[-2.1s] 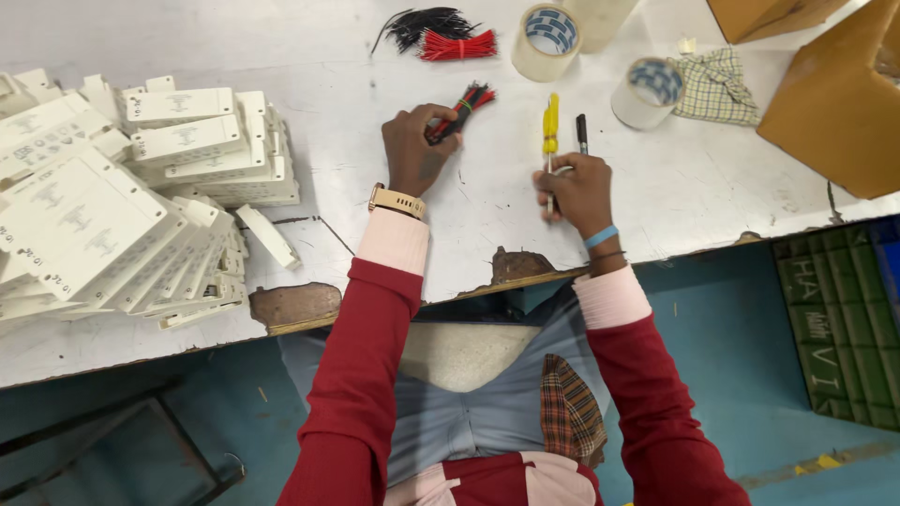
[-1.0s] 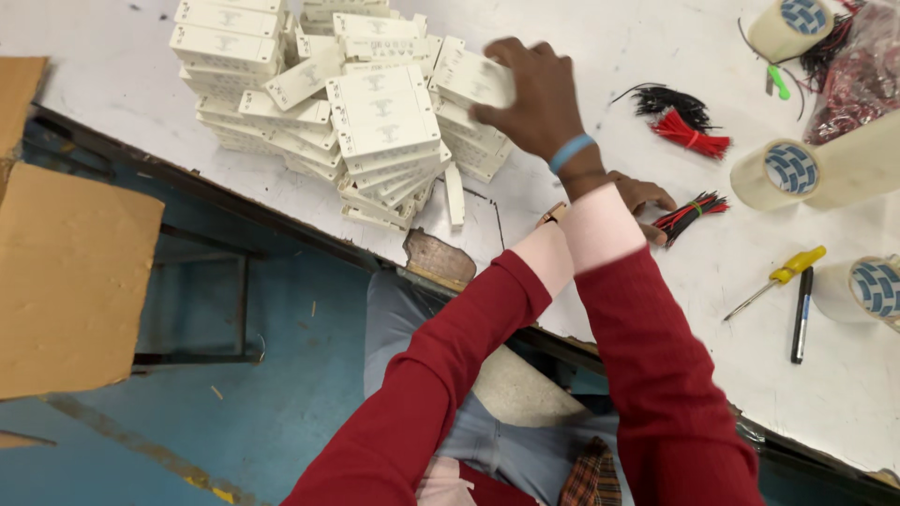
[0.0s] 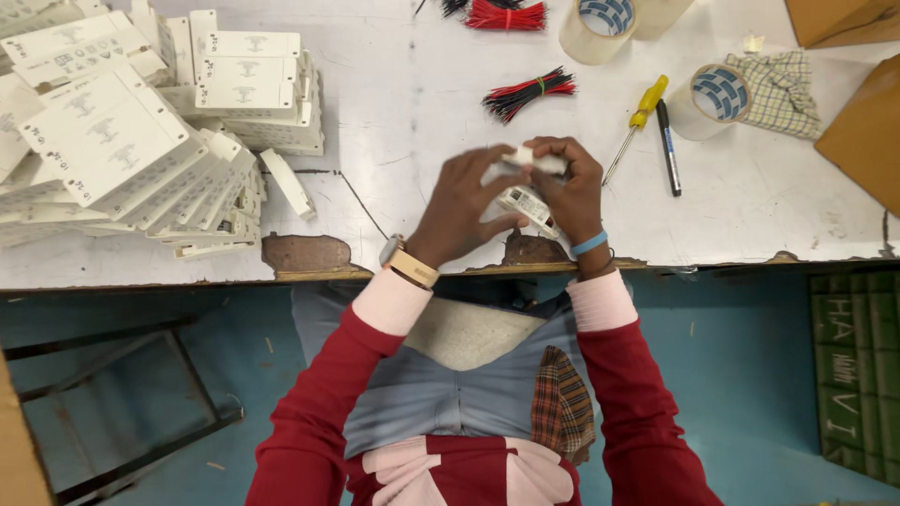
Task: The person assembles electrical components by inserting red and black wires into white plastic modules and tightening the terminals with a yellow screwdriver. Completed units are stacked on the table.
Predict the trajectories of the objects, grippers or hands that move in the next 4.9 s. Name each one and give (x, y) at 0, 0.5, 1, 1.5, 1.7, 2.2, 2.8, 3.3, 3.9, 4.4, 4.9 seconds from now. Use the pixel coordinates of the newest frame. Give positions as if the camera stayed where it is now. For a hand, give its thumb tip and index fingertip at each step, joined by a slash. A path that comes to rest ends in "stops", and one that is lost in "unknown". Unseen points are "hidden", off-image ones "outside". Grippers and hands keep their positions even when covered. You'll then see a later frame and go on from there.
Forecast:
banded bundle of red and black wires: (529, 93) (529, 93) (533, 94) (451, 97) (445, 97) (450, 96) (430, 66) (415, 77) stops
yellow screwdriver: (636, 124) (636, 124) (636, 124) (636, 124) (636, 124) (636, 124) (636, 124) (636, 124) (630, 121) (610, 107) (555, 87)
white plastic module: (532, 160) (518, 174) stops
white plastic module: (529, 209) (515, 199) (523, 189) stops
small bunch of loose red wires: hidden hidden hidden (555, 77) (497, 130) stops
small bunch of loose black wires: hidden hidden hidden hidden hidden (479, 90) (517, 113) (509, 106) stops
single black wire: hidden hidden hidden hidden hidden hidden (536, 146) (524, 139) (470, 153) stops
left hand: (520, 220)/(519, 180) (517, 221)/(500, 189) (540, 122)/(537, 86) (453, 114)/(446, 89) (448, 109)/(439, 86) (448, 111)/(443, 83) (454, 87)/(453, 69) (495, 142)/(505, 125) (470, 153)/(470, 148) (479, 164)/(480, 155) (472, 162)/(469, 155)
right hand: (526, 168)/(536, 154) (526, 172)/(521, 163) (557, 107)/(564, 99) (572, 95)/(578, 94) (527, 125)/(531, 116) (490, 82)/(496, 88) (544, 119)/(550, 113) (556, 137)/(566, 136) (602, 120)/(628, 93) (643, 51)/(639, 59) (596, 17)/(569, 84)

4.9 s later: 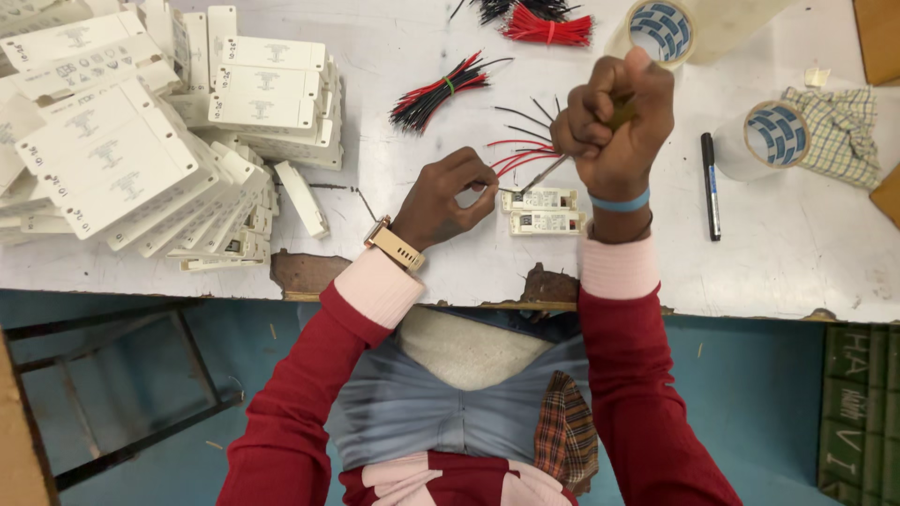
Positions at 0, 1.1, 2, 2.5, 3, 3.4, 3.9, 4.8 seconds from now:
yellow screwdriver: (598, 129) (566, 154) (579, 138) (604, 178) (592, 158) (591, 126) (581, 148) (631, 160)
small bunch of loose red wires: (523, 153) (523, 153) (523, 153) (523, 153) (523, 153) (515, 121) (507, 148) (536, 139)
left hand: (493, 190)/(491, 182) (498, 194)/(493, 186) (501, 196)/(497, 184) (505, 207)/(500, 199) (477, 155)/(479, 143) (468, 104)/(467, 88) (460, 135)/(460, 123) (493, 137)/(491, 134)
right hand: (657, 52)/(614, 121) (602, 71)/(604, 129) (596, 63)/(597, 110) (642, 116)/(630, 170) (538, 149)/(535, 135) (543, 127)/(537, 111) (537, 143)/(528, 138) (575, 141)/(584, 129)

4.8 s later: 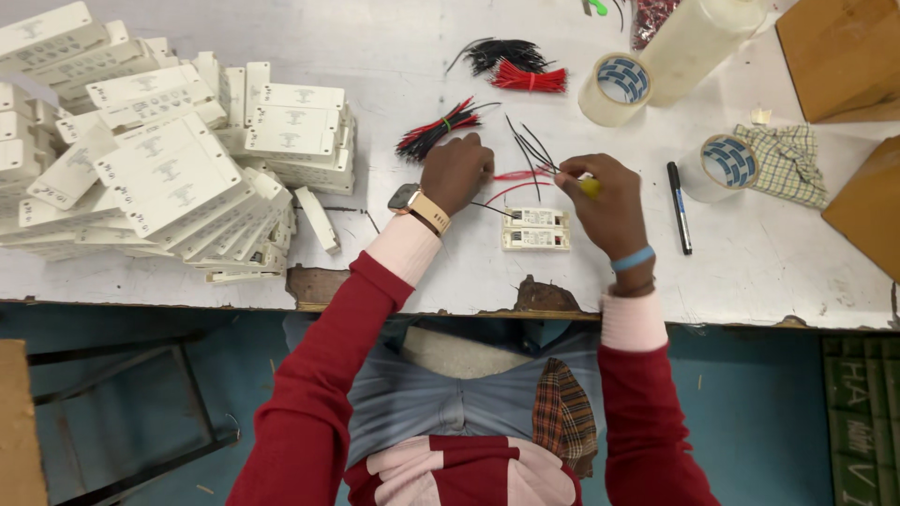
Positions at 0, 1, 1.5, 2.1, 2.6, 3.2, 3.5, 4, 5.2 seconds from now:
yellow screwdriver: (605, 193) (710, 337) (586, 173) (558, 174) (543, 178) (555, 181) (652, 166) (630, 235) (559, 203)
white plastic module: (534, 218) (534, 218) (534, 218) (534, 218) (534, 218) (534, 218) (521, 223) (521, 209) (501, 204)
single red wire: (513, 188) (471, 217) (487, 209) (489, 211) (496, 219) (497, 218) (491, 221) (488, 214) (457, 211)
single red wire: hidden (518, 193) (518, 193) (518, 193) (518, 193) (518, 193) (518, 193) (518, 193) (485, 243)
left hand: (486, 178)/(484, 175) (451, 177)/(452, 180) (507, 202)/(513, 195) (498, 212)/(503, 201) (500, 219)/(505, 199) (506, 225)/(505, 211) (496, 224)/(494, 220) (496, 224)/(498, 212) (493, 246)/(488, 243)
right hand: (556, 178)/(564, 168) (701, 458)/(675, 411) (632, 120)/(585, 161) (565, 113)/(554, 165) (527, 132)/(531, 169) (551, 130)/(548, 172) (611, 133)/(610, 158) (597, 210)/(594, 207) (607, 160)/(560, 193)

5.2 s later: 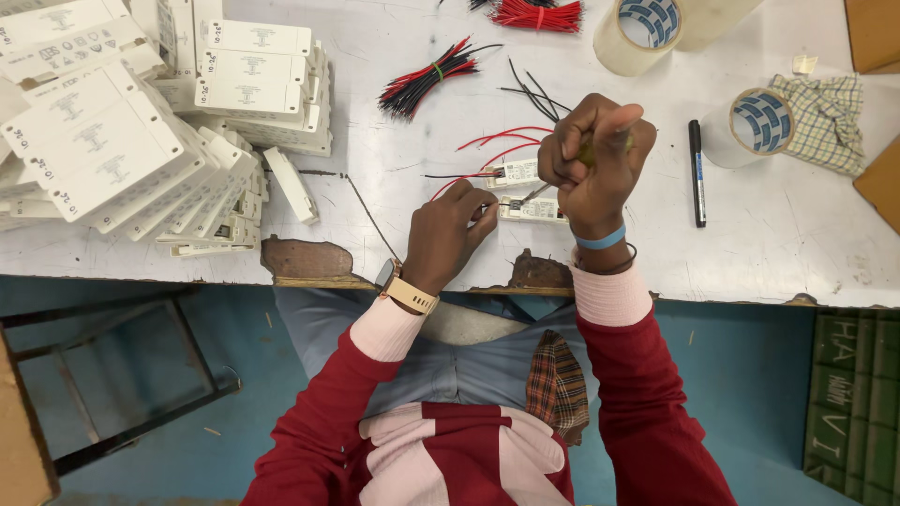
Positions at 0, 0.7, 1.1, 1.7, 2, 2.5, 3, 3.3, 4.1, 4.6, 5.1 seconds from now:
yellow screwdriver: (577, 169) (540, 166) (605, 124) (588, 169) (562, 155) (541, 168) (553, 162) (552, 153) (557, 163) (566, 164) (630, 146)
right hand: (642, 117)/(578, 155) (589, 128)/(539, 164) (544, 111)/(555, 119) (622, 111)/(581, 170) (591, 91)/(561, 159) (515, 124)/(525, 177) (535, 100)/(543, 164) (541, 92)/(541, 155) (542, 116)/(552, 168) (565, 113)/(567, 168) (649, 79)/(615, 122)

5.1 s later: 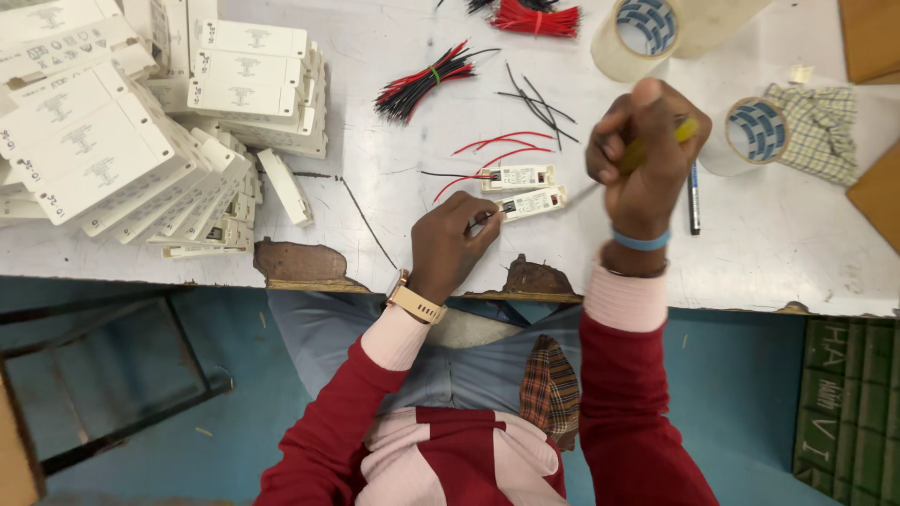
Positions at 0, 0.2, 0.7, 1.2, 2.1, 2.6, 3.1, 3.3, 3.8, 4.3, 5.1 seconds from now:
yellow screwdriver: (630, 159) (601, 162) (619, 187) (620, 178) (553, 166) (538, 169) (543, 176) (659, 213) (607, 278) (811, 302) (755, 190)
white plastic module: (517, 177) (517, 177) (517, 177) (517, 177) (517, 177) (517, 177) (517, 177) (517, 177) (564, 233) (791, 255) (744, 145)
white plastic module: (532, 204) (529, 208) (521, 211) (516, 206) (516, 206) (516, 206) (516, 206) (521, 201) (543, 242) (802, 259) (724, 161)
single black wire: (450, 174) (450, 174) (450, 174) (450, 174) (450, 174) (450, 174) (450, 174) (450, 174) (661, 183) (786, 189) (697, 109)
single red wire: (454, 181) (454, 181) (454, 181) (454, 181) (454, 181) (454, 181) (454, 181) (454, 181) (473, 228) (809, 196) (706, 117)
single red wire: (487, 215) (485, 212) (474, 216) (474, 217) hidden hidden hidden (483, 200) (439, 254) (812, 197) (677, 137)
single black wire: hidden hidden hidden (570, 145) (478, 214) (481, 214) (484, 214) (481, 207) (651, 199) (802, 192) (672, 126)
clear tape roll with blue-patterned core: (744, 136) (744, 136) (744, 136) (744, 136) (744, 136) (744, 136) (744, 136) (744, 136) (744, 136) (744, 136) (771, 97)
left hand: (501, 219)/(493, 212) (493, 212)/(488, 204) (484, 219)/(472, 214) (471, 234)/(472, 217) (480, 215)/(475, 210) (484, 214)/(478, 213) (484, 213)/(479, 219) (488, 211)/(487, 190) (530, 256)/(547, 198) (546, 256)/(552, 196) (540, 255)/(543, 212)
right hand: (651, 94)/(616, 135) (556, 146)/(564, 139) (565, 151)/(564, 147) (578, 159)/(584, 153) (573, 102)/(573, 166) (535, 121)/(549, 176) (556, 127)/(564, 172) (703, 177)/(668, 217) (539, 260)/(557, 209) (761, 263)/(821, 260) (729, 181)/(763, 134)

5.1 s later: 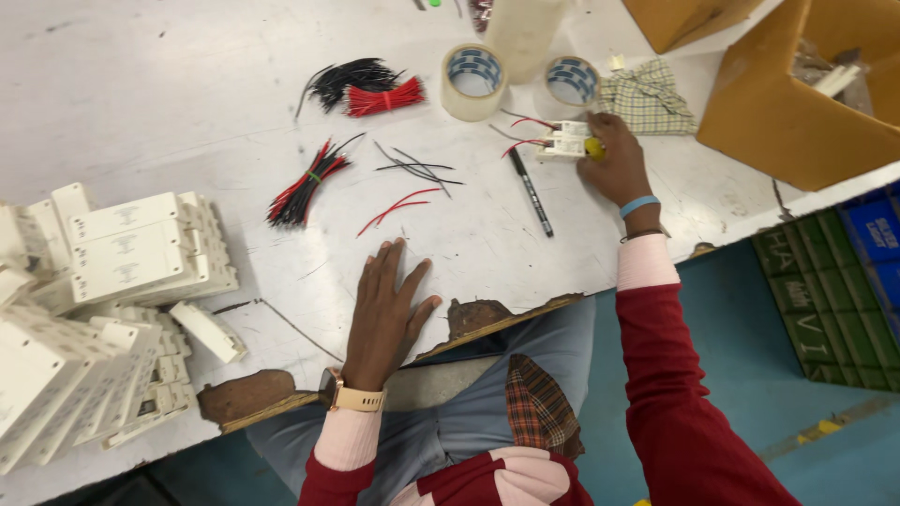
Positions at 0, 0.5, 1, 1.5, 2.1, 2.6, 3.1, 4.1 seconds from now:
yellow screwdriver: (605, 159) (429, 167) (359, 191) (383, 195) (392, 196) (417, 277) (445, 273) (373, 204)
set of three white plastic modules: (129, 246) (129, 246) (129, 246) (140, 248) (224, 264) (357, 273) (390, 278) (398, 269)
small bunch of loose red wires: (398, 207) (398, 207) (398, 207) (398, 207) (398, 207) (398, 207) (375, 206) (363, 219)
single black wire: (523, 117) (497, 123) stops
single red wire: (530, 121) (506, 125) stops
single red wire: (522, 143) (504, 145) stops
single black wire: (513, 136) (489, 142) stops
single red wire: hidden hidden hidden hidden hidden hidden (345, 223) (346, 255)
clear tape roll with blue-patterned core: (570, 86) (537, 92) stops
left hand: (439, 297)/(425, 258) (427, 301)/(413, 264) (270, 258)/(213, 238) (197, 223)/(138, 212) (124, 269)/(180, 213) (300, 251)/(341, 236) (348, 233)/(341, 221) (341, 258)/(335, 252)
right hand: (582, 160)/(586, 113) (392, 177)/(386, 161) (333, 192)/(318, 174) (332, 195)/(313, 175) (336, 196)/(317, 172) (376, 330)/(335, 244) (408, 313)/(365, 249) (371, 126)/(398, 177)

